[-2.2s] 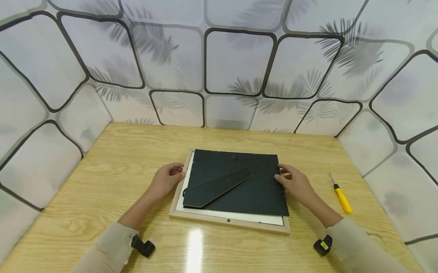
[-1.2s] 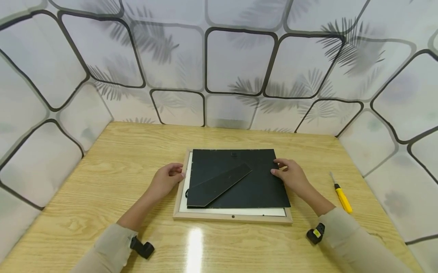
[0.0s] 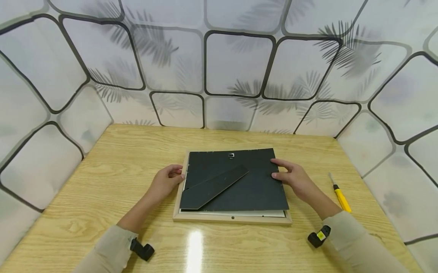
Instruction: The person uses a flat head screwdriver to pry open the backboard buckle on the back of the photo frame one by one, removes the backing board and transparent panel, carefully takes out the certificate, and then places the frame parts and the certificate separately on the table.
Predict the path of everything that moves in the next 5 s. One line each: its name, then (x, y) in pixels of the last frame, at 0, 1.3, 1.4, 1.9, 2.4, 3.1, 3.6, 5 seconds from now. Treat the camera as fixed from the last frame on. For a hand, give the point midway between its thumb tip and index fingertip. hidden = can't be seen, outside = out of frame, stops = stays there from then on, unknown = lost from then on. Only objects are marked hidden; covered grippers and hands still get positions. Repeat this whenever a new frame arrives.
black backing board with stand: (233, 179) (251, 171) (255, 170) (281, 163) (306, 166) (321, 170) (317, 168) (299, 169)
wooden photo frame with clear panel: (231, 187) (231, 187) (231, 187) (231, 185) (231, 185) (231, 185) (231, 185) (222, 184)
right hand: (271, 166) (293, 167) (298, 168) (324, 172) (346, 182) (362, 189) (353, 189) (317, 199)

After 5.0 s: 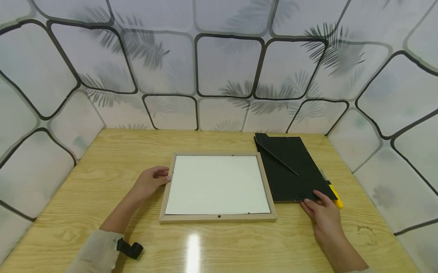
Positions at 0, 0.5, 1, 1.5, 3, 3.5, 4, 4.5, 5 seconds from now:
wooden photo frame with clear panel: (217, 184) (217, 184) (216, 185) (217, 185) (218, 197) stops
paper certificate: (217, 184) (217, 184) (217, 184) (217, 184) (217, 184) (214, 193) (215, 191) (212, 193) (209, 194)
left hand: (170, 173) (170, 173) (169, 173) (169, 173) (168, 185) stops
right hand: (309, 196) (309, 195) (303, 190) (263, 184) (211, 208) (213, 208) (213, 206) (212, 206) (198, 219)

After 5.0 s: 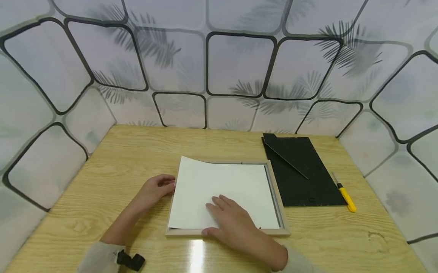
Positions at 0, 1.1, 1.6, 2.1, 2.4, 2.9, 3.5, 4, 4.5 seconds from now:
paper certificate: (222, 194) (221, 195) (222, 196) (226, 196) (227, 196) (232, 196) (251, 186) (279, 179) (307, 188)
right hand: (205, 217) (181, 195) (183, 193) (187, 190) (191, 183) (220, 171) (269, 168) (319, 172) (354, 183)

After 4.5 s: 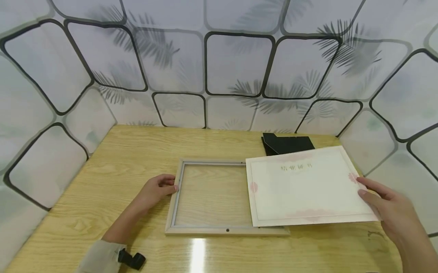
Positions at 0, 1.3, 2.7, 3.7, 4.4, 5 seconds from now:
wooden photo frame with clear panel: (226, 196) (226, 195) (226, 198) (226, 206) stops
paper certificate: (306, 187) hidden (247, 146) (224, 147) stops

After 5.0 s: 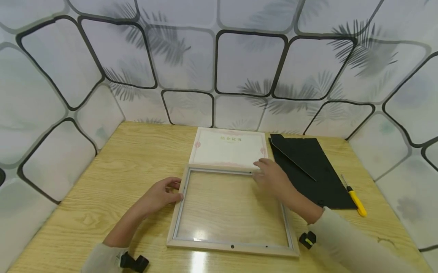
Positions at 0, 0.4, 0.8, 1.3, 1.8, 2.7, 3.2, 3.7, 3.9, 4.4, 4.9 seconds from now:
right hand: (253, 169) (236, 209) (238, 219) (238, 220) (221, 216) (209, 216) (226, 231) (240, 247) stops

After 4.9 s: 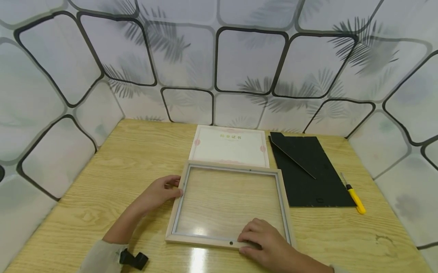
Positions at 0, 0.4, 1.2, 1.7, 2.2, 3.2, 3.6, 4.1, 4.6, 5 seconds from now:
left hand: (182, 183) (182, 181) (183, 177) stops
right hand: (238, 246) (237, 245) (235, 233) (235, 232) (234, 229) (232, 224) (226, 224) (196, 220) (178, 215) (175, 216)

